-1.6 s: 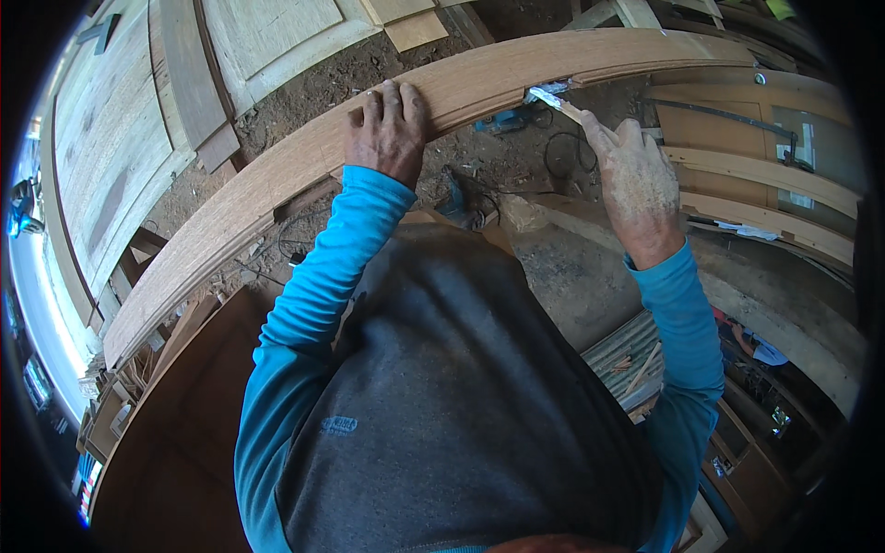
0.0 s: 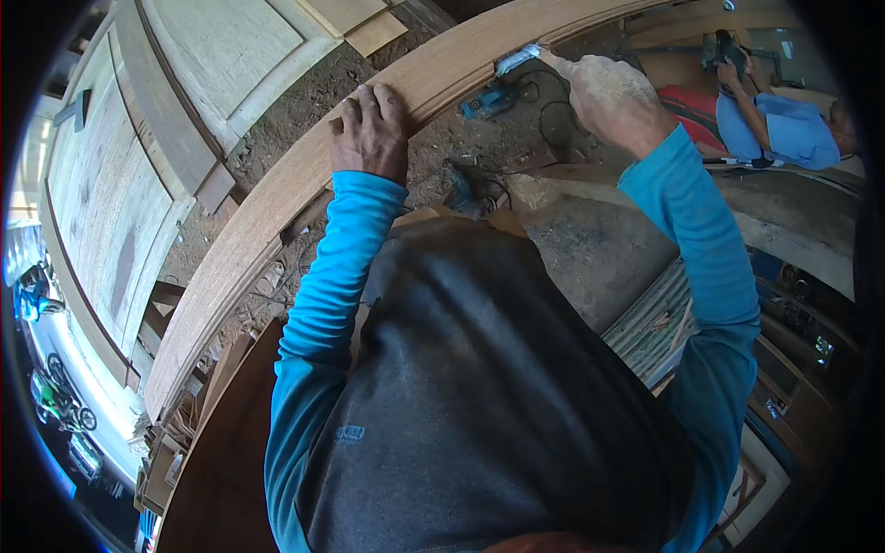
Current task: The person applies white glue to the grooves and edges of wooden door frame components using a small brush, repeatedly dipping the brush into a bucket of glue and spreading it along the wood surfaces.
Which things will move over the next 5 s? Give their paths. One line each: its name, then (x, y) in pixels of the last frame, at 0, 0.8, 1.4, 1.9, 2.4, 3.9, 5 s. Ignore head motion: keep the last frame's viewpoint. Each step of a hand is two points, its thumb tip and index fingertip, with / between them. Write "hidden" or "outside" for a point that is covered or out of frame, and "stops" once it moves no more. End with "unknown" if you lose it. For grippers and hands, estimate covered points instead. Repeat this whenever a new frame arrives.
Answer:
flat wooden glue applicator stick: (561, 65) (544, 78) (554, 109) (540, 110) (543, 119) outside outside
long grooved wooden door stile with mortises: (449, 69) (439, 56) (444, 55) (443, 56) (447, 58) (452, 56) (413, 87)
left hand: (399, 121)/(381, 87) (389, 123)/(369, 96) (384, 122)/(367, 86) (389, 120)/(368, 88) (388, 125)/(370, 88) (384, 129)/(374, 83) (353, 140)/(351, 95)
right hand: (575, 84)/(547, 61) (558, 113)/(548, 75) (568, 93)/(538, 78) (551, 86)/(518, 73) (553, 96)/(515, 81) outside outside

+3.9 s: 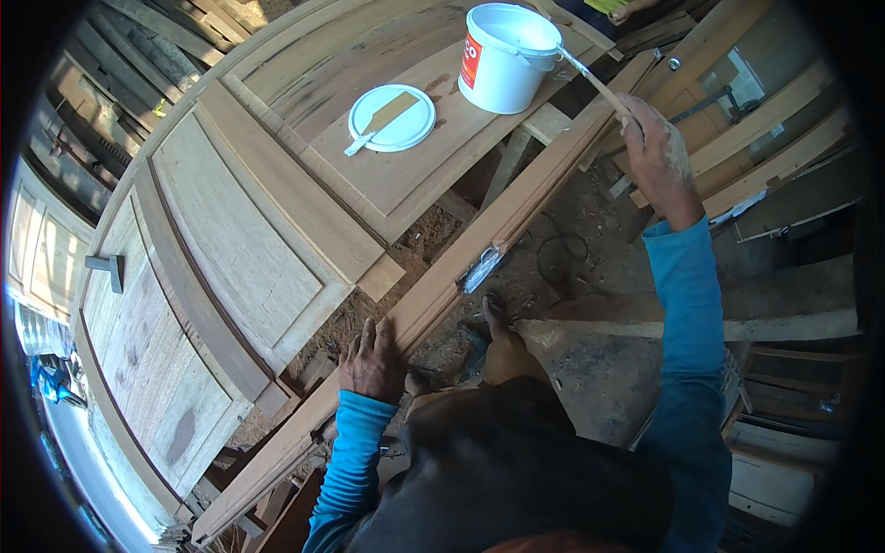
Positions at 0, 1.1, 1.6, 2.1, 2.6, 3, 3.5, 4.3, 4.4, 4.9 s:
flat wooden glue applicator stick: (604, 91) (553, 33) (572, 104) (512, 246) (499, 251) (504, 244) (526, 251) (498, 252) (489, 260) (481, 259)
long grooved wooden door stile with mortises: (442, 283) (417, 312) (425, 286) (426, 286) (430, 288) (430, 286) (431, 284) (422, 283) stops
left hand: (399, 356)/(384, 319) (377, 368)/(368, 330) (385, 346)/(364, 309) (384, 344)/(366, 307) (394, 346)/(370, 308) (392, 344)/(370, 310) (395, 344)/(372, 309) (386, 336)/(369, 320) stops
right hand: (625, 120)/(618, 100) (552, 42)/(550, 46) (579, 134)/(569, 115) (537, 255)/(533, 237) (510, 255)/(508, 240) (511, 247)/(513, 234) (543, 263)/(538, 238) (529, 283)/(510, 255) (526, 289)/(504, 258) (519, 290)/(493, 257)

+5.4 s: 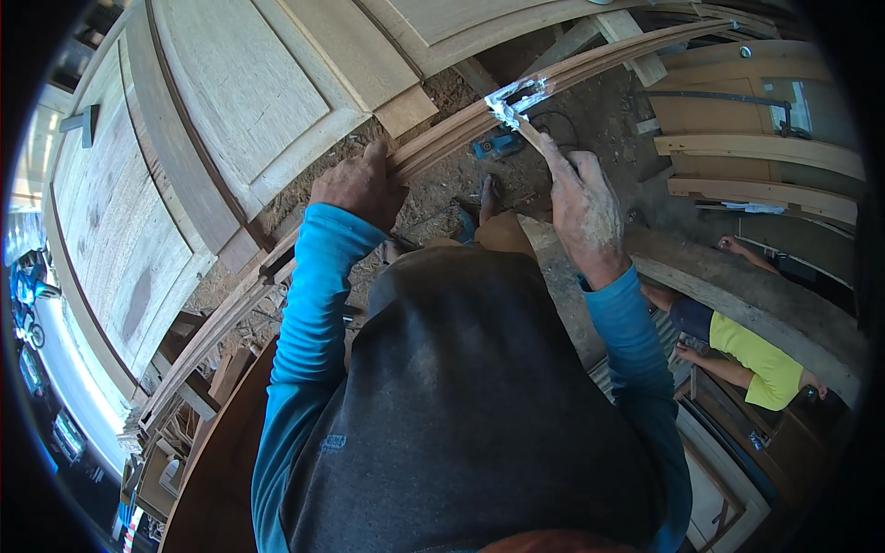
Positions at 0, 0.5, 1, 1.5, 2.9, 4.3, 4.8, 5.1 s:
flat wooden glue applicator stick: (532, 137) (562, 115) (551, 135) (562, 126) (590, 124) (565, 164) (521, 166) (564, 125)
left hand: (398, 185)/(378, 158) (400, 186)/(378, 165) (398, 188)/(375, 155) (397, 188)/(375, 154) (400, 188)/(379, 163) (420, 187)/(403, 161) (403, 180)/(387, 155) (395, 172)/(375, 146)
right hand: (567, 175)/(552, 130) (580, 154)/(577, 117) (570, 150)/(562, 145) (578, 149)/(577, 131) (610, 138)/(618, 137) (562, 196)/(565, 167) (538, 190)/(532, 161) (573, 153)/(571, 121)

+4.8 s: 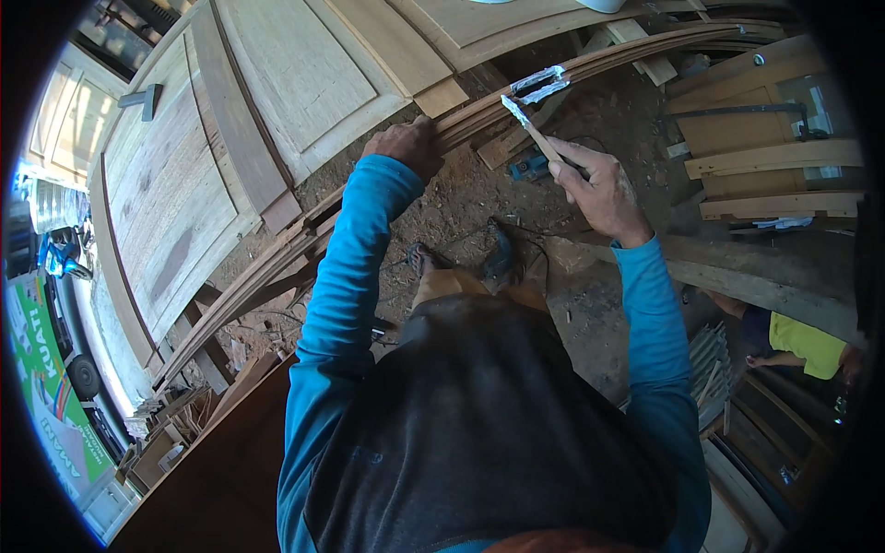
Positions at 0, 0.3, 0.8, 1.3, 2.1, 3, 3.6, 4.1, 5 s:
flat wooden glue applicator stick: (539, 140) (573, 103) (606, 105) (673, 100) outside outside outside outside (420, 256)
long grooved wooden door stile with mortises: (473, 118) (472, 109) (466, 109) (474, 122) (459, 143) (430, 158) (424, 155) (470, 116) (459, 151)
left hand: (436, 159)/(423, 139) (429, 152)/(413, 131) (431, 157)/(410, 113) (293, 278)/(262, 233) (289, 278)/(265, 258) (281, 284)/(256, 262) (278, 280)/(255, 263) (288, 270)/(255, 233) (276, 294)/(263, 268)
right hand: (556, 158)/(550, 138) (585, 126)/(579, 99) (615, 134)/(611, 101) (681, 123)/(685, 100) outside outside outside outside (439, 278)/(448, 264)

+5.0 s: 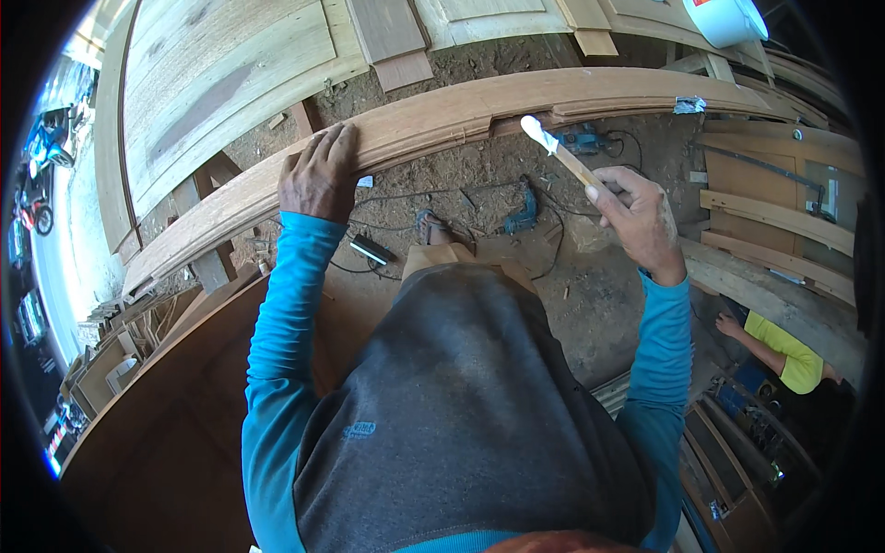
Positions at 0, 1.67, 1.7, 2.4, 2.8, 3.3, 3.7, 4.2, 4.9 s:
flat wooden glue applicator stick: (571, 163) (550, 155) (545, 157) (516, 166) (574, 150) (558, 114) (543, 84) (523, 125) (549, 140)
long grooved wooden door stile with mortises: (636, 91) (598, 101) (598, 100) (603, 102) (590, 87) (464, 81) (465, 93) (588, 87) (599, 96)
left hand: (348, 163)/(350, 124) (360, 170)/(362, 127) (360, 171)/(362, 128) (363, 176)/(360, 129) (364, 172)/(353, 119) (342, 138)/(344, 104) (348, 152)/(349, 118) (355, 161)/(356, 121) (362, 174)/(360, 125)
right hand: (593, 189)/(592, 182) (554, 177)/(565, 174) (553, 177)/(564, 174) (520, 179)/(530, 172) (584, 166)/(594, 164) (565, 78)/(573, 89) (559, 99)/(564, 94) (553, 137)/(552, 130) (567, 147)/(579, 148)

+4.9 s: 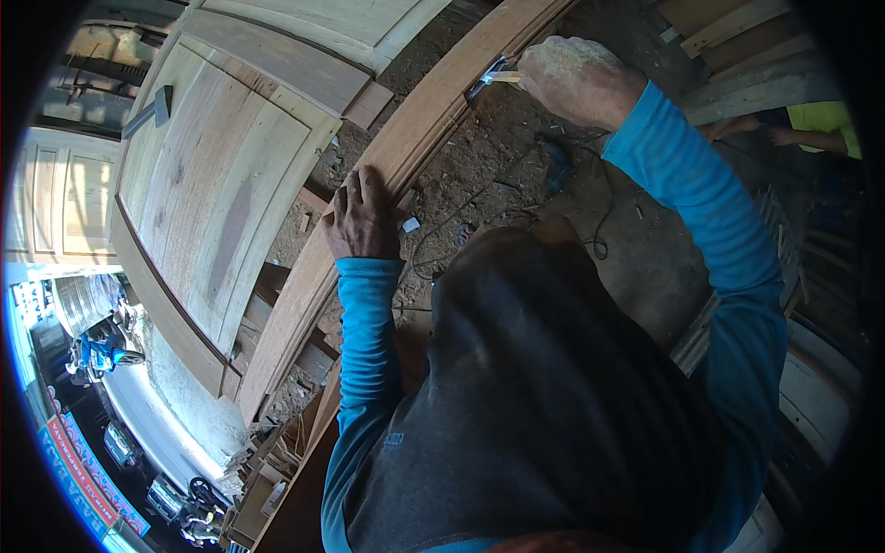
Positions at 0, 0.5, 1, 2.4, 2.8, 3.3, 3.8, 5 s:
flat wooden glue applicator stick: (513, 77) (545, 78) (499, 68) (492, 91) (506, 77) (501, 72) (512, 97) (580, 23)
long grooved wooden door stile with mortises: (523, 18) outside outside outside outside outside outside outside
left hand: (394, 208)/(365, 170) (387, 196)/(363, 166) (370, 188)/(359, 172) (364, 182)/(353, 162) (361, 182)/(349, 161) (366, 185)/(350, 172) (368, 186)/(352, 178) (370, 185)/(345, 168)
right hand: (530, 72)/(540, 67) (571, 100)/(562, 76) (523, 113)/(508, 68) (541, 119)/(513, 79) (545, 100)/(524, 66) (540, 93)/(517, 62) (538, 116)/(528, 97) (601, 38)/(588, 27)

